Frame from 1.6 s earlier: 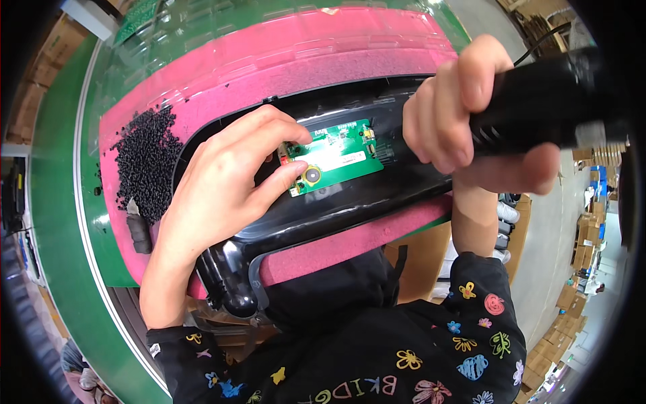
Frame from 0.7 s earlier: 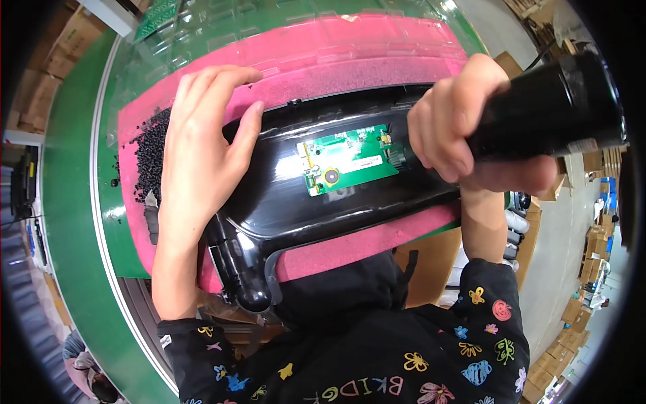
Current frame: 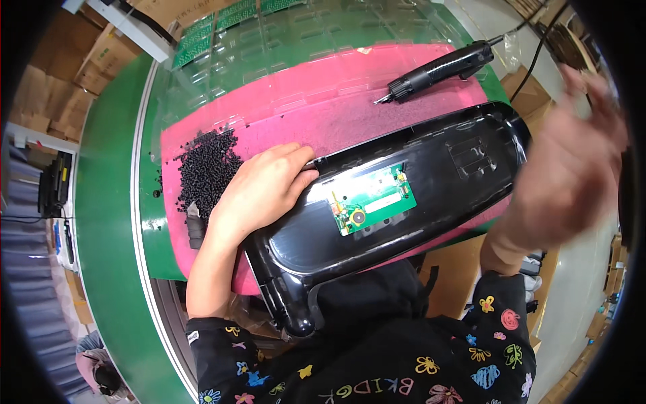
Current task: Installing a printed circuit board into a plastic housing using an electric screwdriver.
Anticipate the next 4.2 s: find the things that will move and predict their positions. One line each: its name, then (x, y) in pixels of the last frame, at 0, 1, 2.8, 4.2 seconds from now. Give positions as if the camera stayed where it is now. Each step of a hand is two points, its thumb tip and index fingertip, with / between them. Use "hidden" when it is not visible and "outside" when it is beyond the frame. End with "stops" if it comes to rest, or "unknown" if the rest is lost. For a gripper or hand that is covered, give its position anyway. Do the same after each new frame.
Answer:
black plastic housing with circuit board: (378, 207) (342, 217) (74, 303) (74, 303)
left hand: (312, 174)/(305, 157) (302, 171)/(289, 175) (317, 388)/outside (380, 170)/(364, 114)

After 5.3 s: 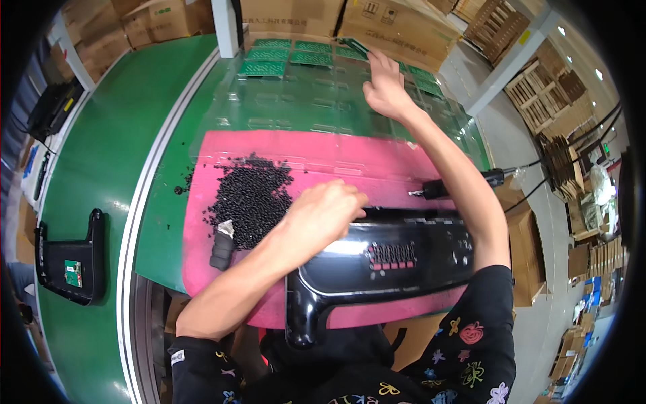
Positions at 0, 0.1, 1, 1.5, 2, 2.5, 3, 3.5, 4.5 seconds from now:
black electric screwdriver: (444, 187) (444, 187) (444, 187) (444, 187) (444, 187) (444, 187) (444, 187) (444, 187) (462, 183)
black plastic housing: (389, 258) (388, 254) (381, 270) stops
green circuit board: (356, 46) (376, 60) (431, 222) (407, 260) (398, 244) (392, 241) stops
left hand: (359, 216)/(356, 205) (354, 208)/(348, 180) (378, 239)/(392, 185) (352, 291)/(363, 246) (352, 270)/(352, 233) (350, 266)/(350, 225) (345, 265)/(350, 227) (354, 209)/(345, 184) (338, 191)/(342, 179)
right hand: (371, 87)/(375, 57) (394, 114)/(387, 72) (448, 221)/(443, 211) (417, 286)/(422, 241) (414, 265)/(418, 227) (409, 264)/(412, 224) (409, 262)/(412, 221) (459, 216)/(475, 177) (516, 178)/(482, 150)

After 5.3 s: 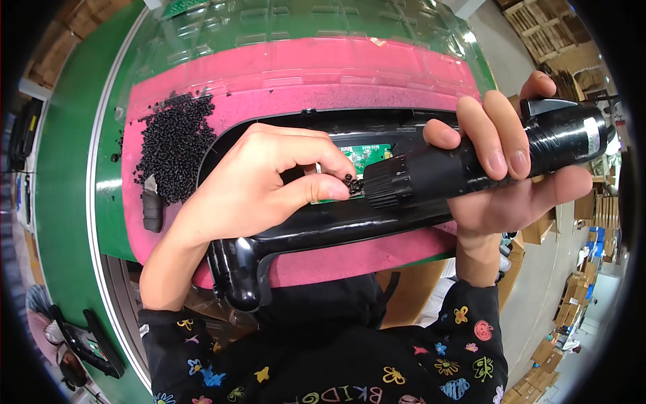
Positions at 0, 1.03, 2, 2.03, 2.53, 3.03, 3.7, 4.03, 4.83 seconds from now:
black electric screwdriver: (479, 162) (476, 179) (493, 128) (492, 124) (491, 104) (463, 175) (447, 191) (452, 189) (423, 132)
small bunch of black screws: (351, 183) (356, 167) hidden hidden hidden hidden hidden hidden hidden
left hand: (341, 195)/(345, 178) (337, 175)/(342, 161) (314, 184)/(323, 172) (311, 183)/(322, 172) (303, 181)/(305, 179) (332, 183)/(331, 176) (339, 206)/(326, 187) (309, 121)/(314, 112) (314, 138)/(307, 137)
right hand: (588, 201)/(548, 71) (570, 292)/(589, 152) (525, 172)/(492, 74) (515, 158)/(484, 69) (451, 104)/(435, 60) (571, 209)/(560, 132) (550, 263)/(555, 167) (477, 260)/(470, 150) (428, 262)/(319, 60)

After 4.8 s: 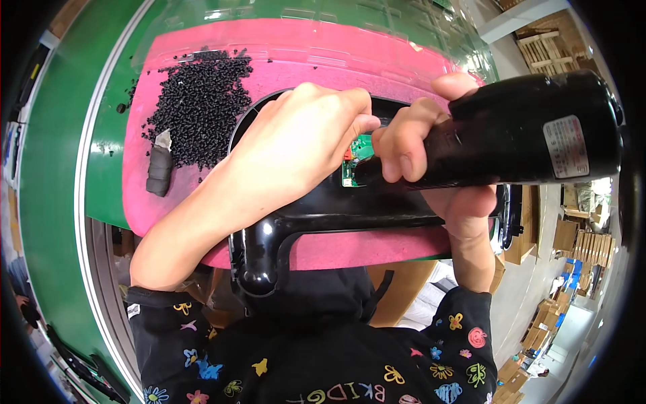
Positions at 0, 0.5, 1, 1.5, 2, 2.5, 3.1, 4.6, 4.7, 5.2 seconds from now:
black electric screwdriver: (490, 136) (500, 152) (491, 140) (490, 127) (487, 99) (488, 110) (504, 156) (535, 178) (534, 176) (527, 166)
small bunch of black screws: hidden (383, 154) (377, 141) hidden hidden hidden (394, 147) hidden hidden hidden
left hand: (362, 122)/(352, 119) (376, 163)/(366, 145) (362, 141)/(366, 128) (364, 96)/(332, 104) (347, 119)/(339, 116) (359, 149)/(350, 133) (381, 159)/(373, 150) (334, 192)/(364, 138) stops
right hand: (503, 239)/(417, 49) (570, 208)/(551, 93) (559, 188)/(532, 79) (519, 170)/(485, 52) (503, 167)/(429, 27) (538, 154)/(491, 50) (588, 223)/(570, 95) (576, 240)/(549, 150) (572, 239)/(544, 150) (564, 209)/(506, 133)

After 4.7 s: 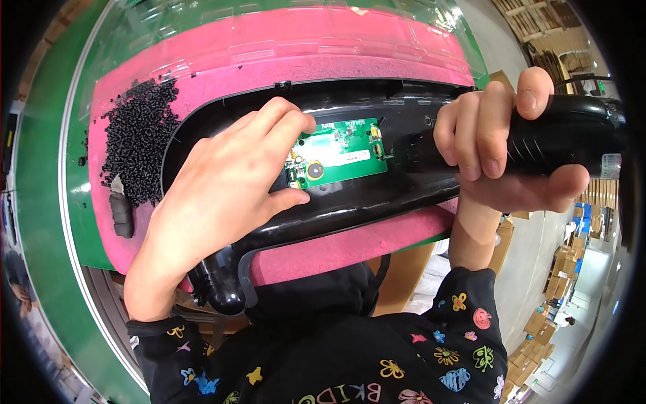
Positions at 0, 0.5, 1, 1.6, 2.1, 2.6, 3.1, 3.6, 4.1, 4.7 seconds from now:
black electric screwdriver: (525, 136) (514, 124) (474, 60) (461, 32) stops
black plastic housing: (343, 197) (343, 197) (341, 183) (396, 151) (42, 262) hidden hidden hidden hidden hidden
black plastic housing: hidden hidden hidden hidden hidden hidden (477, 262) (460, 260) (456, 278) (480, 161)
green circuit board: (337, 154) (337, 154) (336, 154) (337, 176) (35, 271) hidden hidden hidden hidden (47, 343)
left hand: (287, 196)/(303, 131) (286, 192)/(302, 129) (253, 110)/(248, 87) (186, 171)/(200, 138) (58, 336)/(52, 311) (22, 242)/(22, 234) unknown
right hand: (583, 226)/(534, 105) (572, 196)/(474, 88) (528, 57)/(502, 45) (504, 243)/(580, 267) (429, 224)/(496, 243) (442, 313)/(478, 330) (465, 234)/(475, 247) (445, 246)/(444, 260) (462, 287)/(464, 282) (531, 249)/(531, 235)

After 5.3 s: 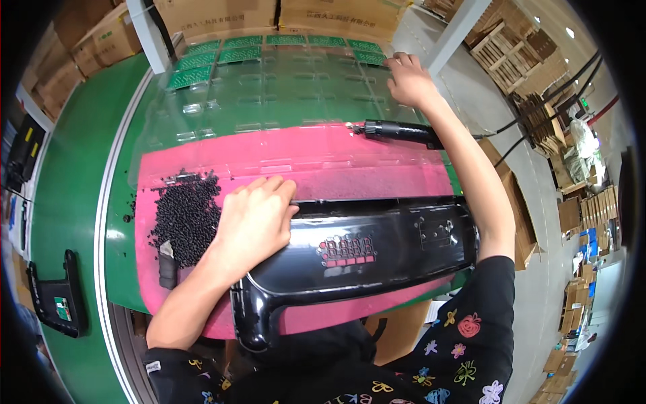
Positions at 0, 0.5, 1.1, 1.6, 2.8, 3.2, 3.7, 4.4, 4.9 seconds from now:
black plastic housing: (351, 250) (346, 259) (316, 263) stops
green circuit board: (370, 59) (358, 66) (287, 148) (336, 247) (317, 250) (311, 230) (308, 230) (305, 229) (291, 228)
left hand: (290, 209)/(280, 202) (287, 218)/(282, 208) (280, 165)/(249, 107) (311, 253)/(337, 230) (281, 275)/(288, 229) (279, 260)/(284, 214) (275, 259)/(283, 214) (277, 258)/(285, 213) (276, 253)/(278, 208)
right hand: (393, 80)/(388, 64) (375, 79)/(368, 62) (361, 167)/(328, 109) (375, 226)/(374, 213) (358, 275)/(354, 230) (348, 242)/(348, 211) (347, 242)/(345, 211) (346, 244)/(343, 211) (347, 246)/(340, 207)

